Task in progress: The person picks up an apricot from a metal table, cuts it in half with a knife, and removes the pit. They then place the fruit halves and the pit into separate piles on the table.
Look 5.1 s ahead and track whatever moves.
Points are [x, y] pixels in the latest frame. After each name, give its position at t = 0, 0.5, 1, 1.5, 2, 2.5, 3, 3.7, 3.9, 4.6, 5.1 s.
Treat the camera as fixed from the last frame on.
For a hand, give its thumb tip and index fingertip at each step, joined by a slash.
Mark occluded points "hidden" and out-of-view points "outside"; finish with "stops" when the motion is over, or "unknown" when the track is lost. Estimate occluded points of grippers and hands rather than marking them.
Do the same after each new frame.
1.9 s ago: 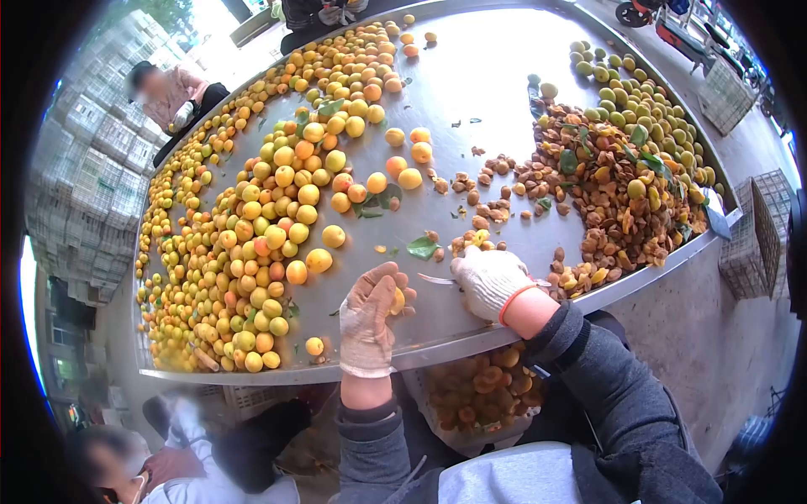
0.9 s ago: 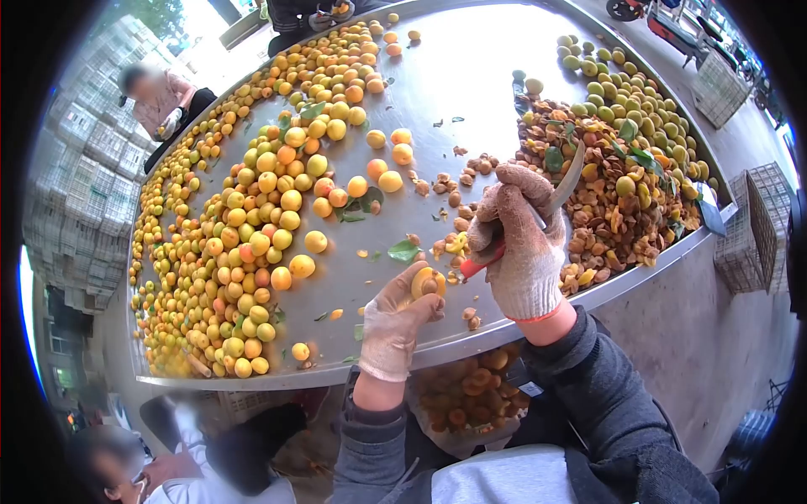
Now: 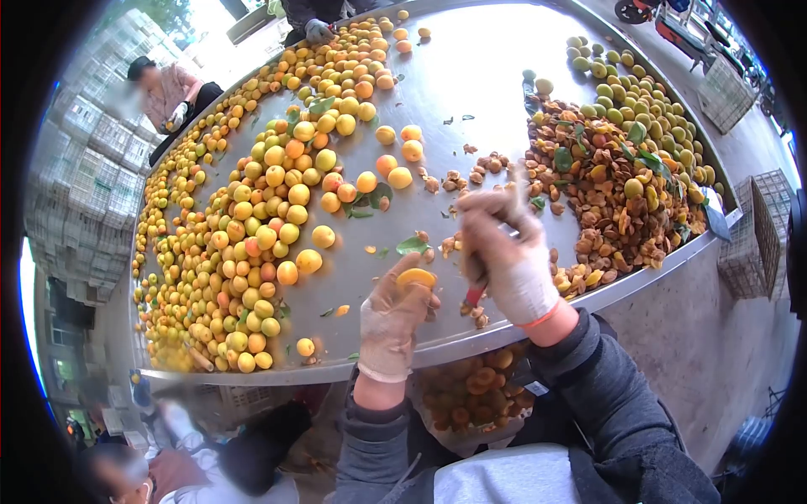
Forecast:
curved knife with red handle: [502, 233] [562, 238] [534, 187] [500, 229] [410, 285] [434, 261] [476, 228] [466, 241] [448, 257] [430, 280] [426, 292]
yellow apricot: [415, 280] [455, 297] [465, 299] [415, 286] [401, 270] [406, 272] [408, 308] hidden hidden hidden hidden
yellow apricot: [308, 261] [308, 261] [308, 261] [308, 261] [308, 261] [308, 261] [308, 261] [305, 256] [310, 262] [383, 254] [395, 274]
left hand: [426, 285]/[413, 257] [462, 292]/[465, 278] [474, 293]/[476, 282] [392, 273]/[416, 256] [416, 288]/[406, 260] [391, 274]/[395, 250] [403, 297]/[401, 276] [310, 267]/[300, 244] [313, 270]/[300, 251] [364, 267]/[385, 237] [415, 287]/[381, 249]
right hand: [466, 225]/[460, 215] [513, 223]/[505, 205] [491, 183]/[476, 177] [466, 228]/[457, 203] [415, 297]/[413, 271] [422, 274]/[431, 266] [458, 234]/[460, 234] [436, 260]/[428, 258] [431, 287]/[422, 279] [428, 298]/[418, 288] [417, 295]/[405, 284]

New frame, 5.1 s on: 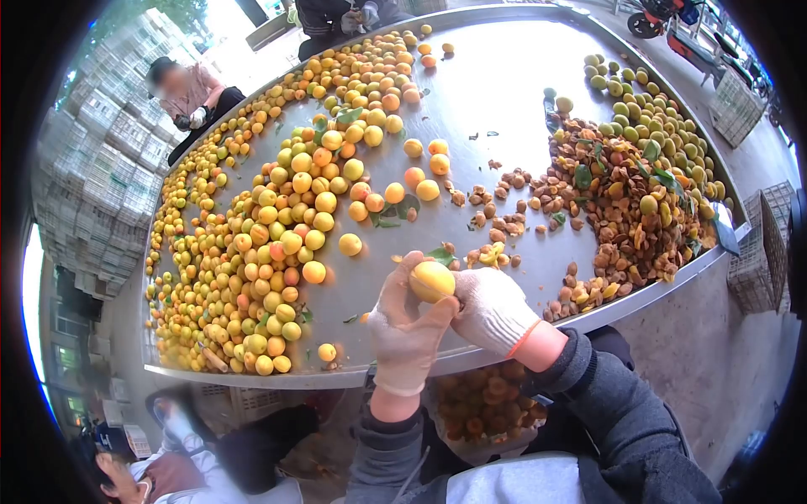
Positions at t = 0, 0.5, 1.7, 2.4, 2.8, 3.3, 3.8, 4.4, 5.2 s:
curved knife with red handle: [456, 300] [447, 298] [583, 225] [575, 210] [537, 225] [443, 296] [514, 241] [534, 239] [510, 246]
yellow apricot: [431, 281] [428, 278] [465, 293] [483, 302] [436, 279] [427, 274] [386, 305] [471, 365] hidden
yellow apricot: [349, 244] [349, 244] [349, 244] [349, 244] [349, 244] [349, 244] [349, 244] [349, 244] [388, 248]
left hand: [449, 294]/[416, 256] [438, 290]/[408, 251] [443, 276]/[465, 269] [462, 277]/[485, 280] [421, 274]/[440, 259] [425, 282]/[433, 263] [385, 281]/[378, 273] [465, 375]/[454, 327] [389, 258]/[380, 233]
right hand: [447, 303]/[436, 292] [454, 318]/[441, 315] [553, 203]/[544, 183] [541, 197]/[531, 179] [499, 225]/[492, 208] [456, 298]/[446, 280] [491, 242]/[495, 233] [518, 246]/[520, 237] [493, 264]/[485, 248]

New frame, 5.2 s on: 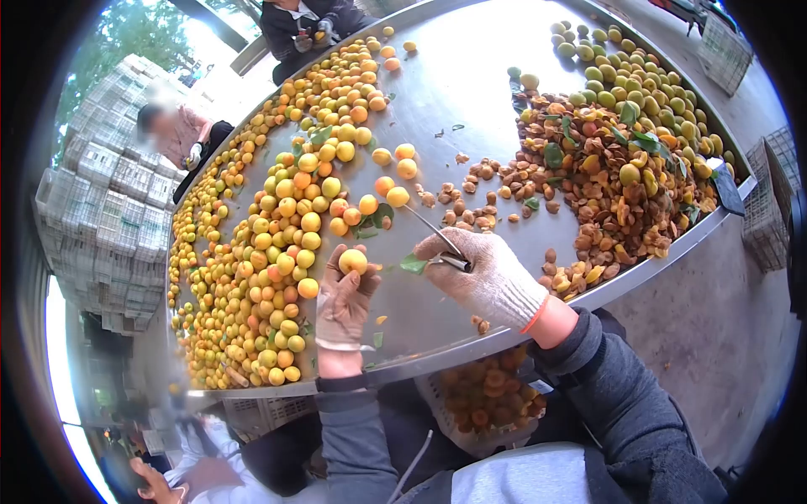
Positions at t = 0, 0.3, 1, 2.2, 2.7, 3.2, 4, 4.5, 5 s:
curved knife with red handle: [451, 249] [433, 273] [430, 277] hidden [408, 304] [425, 265] [488, 233] [494, 219] [504, 210]
yellow apricot: [353, 262] [378, 275] [391, 285] [394, 290] [389, 295] [406, 288] [412, 303] [434, 297] [403, 284]
left hand: [353, 272]/[346, 249] [363, 286]/[367, 259] [386, 293]/[379, 267] [411, 300]/[385, 267] [401, 305]/[377, 266] [423, 303]/[400, 270] [389, 292]/[413, 282] [414, 285]/[431, 275] [389, 283]/[402, 268]
right hand: [434, 270]/[427, 255] [424, 295]/[416, 283] [420, 288]/[417, 277] [422, 303]/[411, 291] [414, 324]/[411, 324] [401, 301]/[407, 277] [456, 212]/[445, 193] [448, 207]/[436, 191] [477, 187]/[472, 174]

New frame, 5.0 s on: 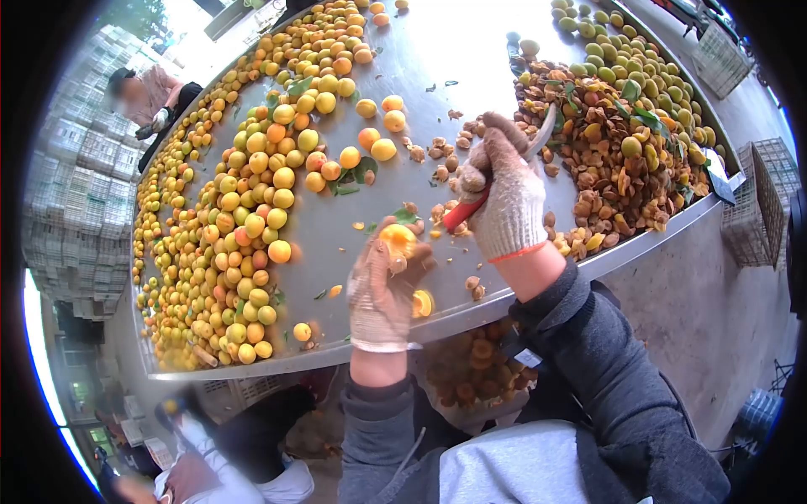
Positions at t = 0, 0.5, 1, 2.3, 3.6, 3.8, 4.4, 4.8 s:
curved knife with red handle: [520, 161] [532, 157] [553, 151] [432, 254] [417, 270] [417, 273] [406, 272] [405, 261]
yellow apricot: [397, 242] [358, 270] [427, 331] hidden hidden hidden hidden hidden
orange-yellow apricot: [280, 251] [280, 251] [280, 251] [354, 247] [386, 256] [387, 263] [381, 260] [389, 259]
left hand: [384, 239]/[396, 223] [371, 270]/[366, 257] [443, 332]/[435, 314] [342, 265]/[329, 219] [403, 270]/[366, 227] [407, 279]/[378, 232] [407, 276]/[369, 234] [412, 276]/[381, 228]
right hand: [491, 134]/[484, 120] [493, 145]/[483, 131] [518, 138]/[506, 124] [418, 273]/[405, 264] [409, 285]/[395, 265] [410, 287]/[396, 266] [400, 290]/[390, 281] [408, 289]/[396, 282]

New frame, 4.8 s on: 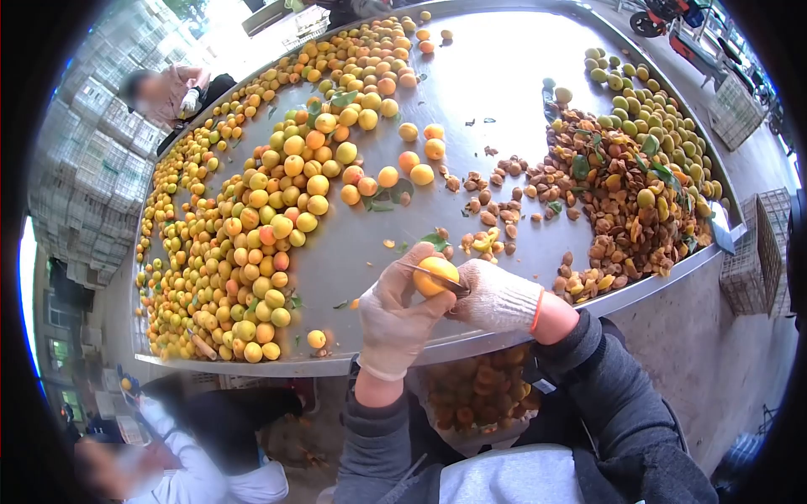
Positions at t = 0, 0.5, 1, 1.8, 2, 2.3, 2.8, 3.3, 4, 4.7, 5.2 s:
curved knife with red handle: [444, 281] [474, 256] [491, 238] [564, 241] [555, 230] [552, 204] [552, 195] [425, 281] [518, 216] [596, 210] [615, 213]
orange-yellow apricot: [435, 276] [459, 266] [413, 262] [474, 286] [477, 288] [467, 289] [435, 274] [418, 269] [468, 317] hidden hidden
left hand: [455, 294]/[430, 247] [465, 282]/[446, 240] [388, 258]/[407, 234] [455, 268]/[472, 262] [458, 268]/[474, 264] [456, 269]/[470, 263] [418, 264]/[433, 250] [400, 270]/[413, 251] [476, 322]/[458, 310] [489, 349]/[483, 336] [498, 346]/[493, 333]
right hand: [444, 307]/[432, 299] [447, 282]/[453, 245] [459, 255]/[450, 247] [507, 233]/[500, 212] [497, 229]/[491, 207] [522, 184]/[515, 167] [511, 185]/[505, 169] [433, 291]/[433, 278] [496, 219]/[491, 212] [587, 213]/[571, 200] [609, 217]/[596, 207]

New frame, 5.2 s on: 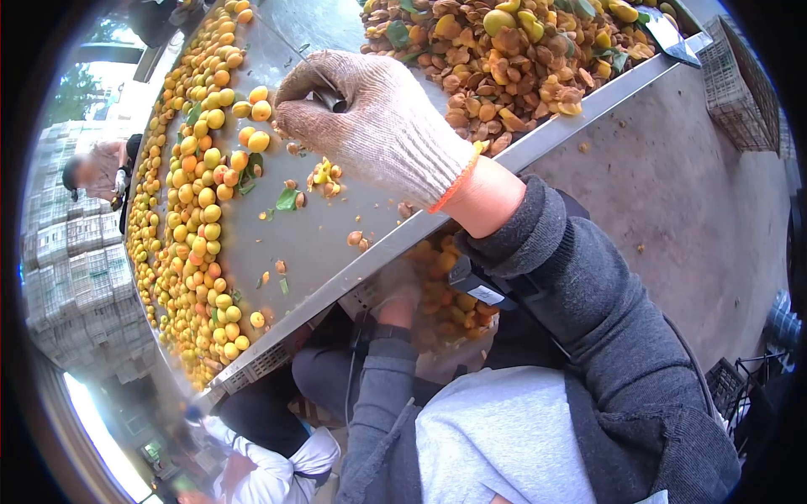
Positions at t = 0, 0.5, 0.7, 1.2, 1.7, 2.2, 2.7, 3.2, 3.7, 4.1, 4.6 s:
curved knife with red handle: [328, 91] [331, 88] [329, 92] [326, 89] [324, 105] [420, 36] [315, 73] [261, 150] [266, 231] [266, 229] [262, 233]
small yellow apricot: [258, 141] [258, 141] [258, 141] [258, 141] [258, 141] [258, 141] [260, 141] [245, 202] [227, 232] [240, 232] [246, 229]
left hand: [414, 261]/[407, 249] [415, 273]/[409, 259] [417, 278]/[411, 263] [409, 269]/[404, 266] [293, 352]/[302, 364] [254, 328]/[225, 322] [262, 149]/[253, 135] [230, 211]/[231, 189] [204, 252]/[211, 214] [224, 247]/[219, 219] [239, 246]/[238, 217]
right hand: [290, 115]/[293, 107] [288, 115]/[296, 104] [285, 120]/[297, 101] [289, 117]/[292, 108] [274, 131]/[287, 121] outside [270, 75]/[274, 79] [242, 183]/[241, 178] [268, 247]/[263, 240] [268, 251]/[264, 240] [262, 247]/[251, 239]

